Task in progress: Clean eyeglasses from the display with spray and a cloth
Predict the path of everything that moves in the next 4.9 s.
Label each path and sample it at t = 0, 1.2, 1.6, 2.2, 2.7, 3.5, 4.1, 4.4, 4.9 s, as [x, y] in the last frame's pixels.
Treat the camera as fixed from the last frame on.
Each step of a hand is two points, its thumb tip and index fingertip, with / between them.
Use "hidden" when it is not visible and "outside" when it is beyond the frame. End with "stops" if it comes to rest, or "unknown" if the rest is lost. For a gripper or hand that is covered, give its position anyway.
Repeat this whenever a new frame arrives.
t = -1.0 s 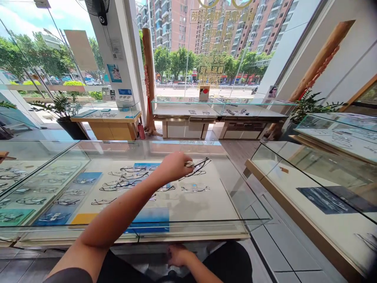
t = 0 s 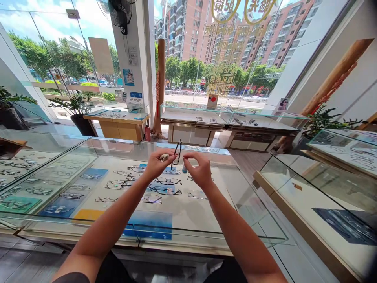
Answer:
black half-rim eyeglasses: [177, 154] [178, 159] [180, 162] [175, 159] [177, 160] [203, 148] [207, 146] stops
small white spray bottle: [185, 167] [185, 167] [185, 167] [185, 167] [185, 167] [185, 167] [185, 164] [187, 161] [163, 146]
beige cleaning cloth: [164, 157] [166, 163] [169, 166] [165, 162] [166, 162] [165, 163] [181, 160] [184, 163] [162, 161]
left hand: [178, 156]/[175, 158] [177, 160]/[176, 162] [180, 164]/[178, 167] [176, 159]/[174, 162] [178, 161]/[175, 163] [173, 165]/[176, 161] [187, 166]/[184, 160] [187, 170]/[185, 166] [170, 153]/[168, 148]
right hand: [185, 158]/[182, 158] [195, 157]/[195, 156] [184, 162]/[196, 152] [194, 165]/[195, 152] [179, 169]/[180, 160] [194, 154]/[194, 151] [200, 151]/[199, 148] [200, 151]/[199, 148] [198, 152]/[197, 150]

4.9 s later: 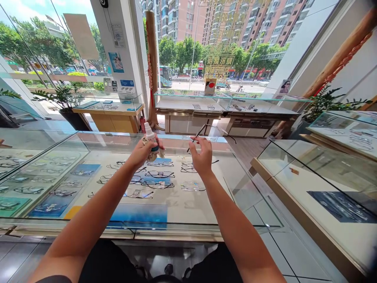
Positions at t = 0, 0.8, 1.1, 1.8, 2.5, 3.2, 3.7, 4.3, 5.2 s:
black half-rim eyeglasses: [199, 135] [169, 158] [167, 159] [178, 150] [195, 139] [194, 139] [185, 143] [168, 162] [164, 166]
small white spray bottle: [151, 138] [145, 155] [147, 157] [153, 156] [170, 143] [171, 146] [173, 149] stops
beige cleaning cloth: [151, 154] [147, 165] [148, 166] [151, 166] hidden hidden [157, 152] [156, 156] [157, 159]
left hand: [159, 145]/[158, 140] [153, 145]/[154, 163] [155, 147]/[155, 165] [158, 150]/[158, 164] [175, 146]/[168, 149] unknown
right hand: [191, 142]/[190, 141] [167, 162]/[163, 164] [164, 165]/[160, 167] [175, 152]/[171, 153] [195, 137]/[190, 139] [191, 139]/[187, 141] [183, 145]/[178, 147] [166, 163]/[165, 171] [162, 168]/[162, 177]

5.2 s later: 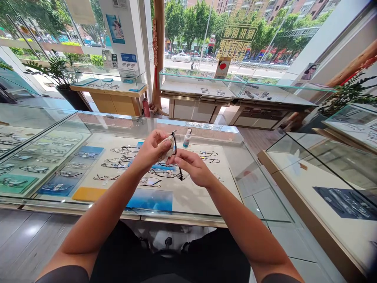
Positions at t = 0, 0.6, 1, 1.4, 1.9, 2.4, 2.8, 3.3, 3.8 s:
left hand: [172, 140]/[164, 140] [172, 146]/[162, 132] [172, 147]/[156, 133] [174, 147]/[157, 136] [176, 143]/[163, 154] [174, 141]/[170, 156] [174, 143]/[171, 145] [179, 153]/[172, 147] [177, 151]/[168, 146]
right hand: [174, 158]/[172, 167] [170, 163]/[167, 172] [168, 161]/[165, 168] [170, 158]/[168, 168] [175, 155]/[170, 163] [175, 154]/[171, 161] [175, 154]/[168, 162] [175, 155]/[170, 162] [175, 156]/[171, 163]

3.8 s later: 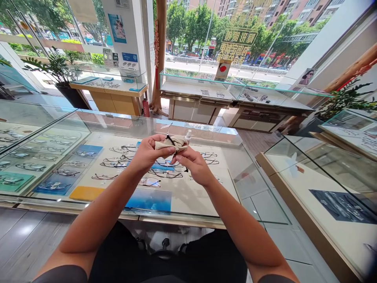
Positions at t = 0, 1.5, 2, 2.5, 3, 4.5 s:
black half-rim eyeglasses: [176, 154] [197, 142] [187, 143] stops
beige cleaning cloth: [171, 144] [180, 151] [178, 157] [178, 159] [177, 158] [177, 155]
left hand: [177, 151]/[168, 146] [179, 149]/[181, 148] [180, 150]/[186, 152] [183, 151]/[184, 153] [183, 154]/[182, 154] [183, 150]/[184, 150]
right hand: [175, 156]/[171, 163] [195, 145]/[188, 153] [186, 148]/[175, 149] [184, 150]/[172, 150] [183, 151]/[172, 153] [184, 147]/[173, 147]

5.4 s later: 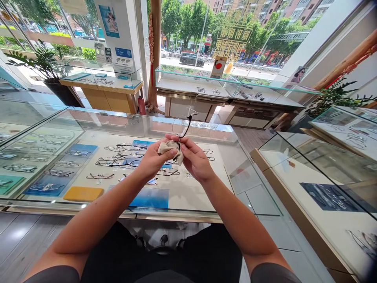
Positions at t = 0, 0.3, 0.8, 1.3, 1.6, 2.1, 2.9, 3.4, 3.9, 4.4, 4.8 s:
black half-rim eyeglasses: [183, 137] [176, 132] [183, 141] [184, 139] [190, 139] [199, 132] [204, 128] [204, 126] [203, 126] [207, 133] [205, 115]
beige cleaning cloth: [171, 151] [169, 147] [169, 151] [174, 151] [174, 151] [155, 128] [151, 128] [157, 125] [158, 126] [159, 127] [161, 130]
left hand: [179, 149]/[177, 143] [175, 144]/[171, 143] [177, 145]/[168, 152] [178, 147]/[178, 151] [180, 151]/[179, 151] [144, 121]/[152, 121] [155, 118]/[149, 116] [167, 112]/[157, 109] unknown
right hand: [181, 145]/[174, 139] [179, 145]/[173, 138] [183, 147]/[183, 161] [183, 142]/[180, 143] [187, 139]/[184, 143] [200, 135]/[195, 138] [203, 128]/[199, 132] [204, 127]/[199, 130] [203, 127]/[198, 131] [207, 133]/[205, 138] [205, 117]/[204, 126]

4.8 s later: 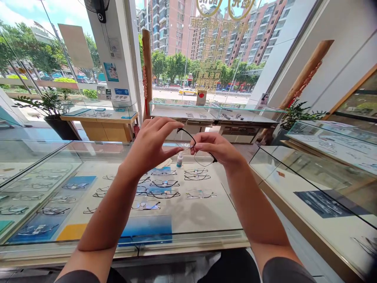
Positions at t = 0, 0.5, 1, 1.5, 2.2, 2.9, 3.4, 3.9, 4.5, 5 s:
black half-rim eyeglasses: [194, 144] [192, 137] [182, 119] [183, 119] [183, 118] [183, 118] [183, 119] stops
left hand: [185, 151]/[185, 130] [183, 149]/[173, 127] [176, 133]/[156, 111] [174, 130]/[161, 111] [174, 127]/[159, 112] [175, 127]/[160, 113] [175, 127]/[160, 113] [177, 129]/[160, 113] stops
right hand: [194, 145]/[195, 151] [203, 131]/[196, 135] [198, 138]/[211, 114] [198, 129]/[207, 115] [200, 129]/[208, 114] [201, 128]/[205, 114] [201, 128]/[204, 114] [200, 128]/[202, 115] [199, 128]/[200, 116] [198, 129]/[199, 116]

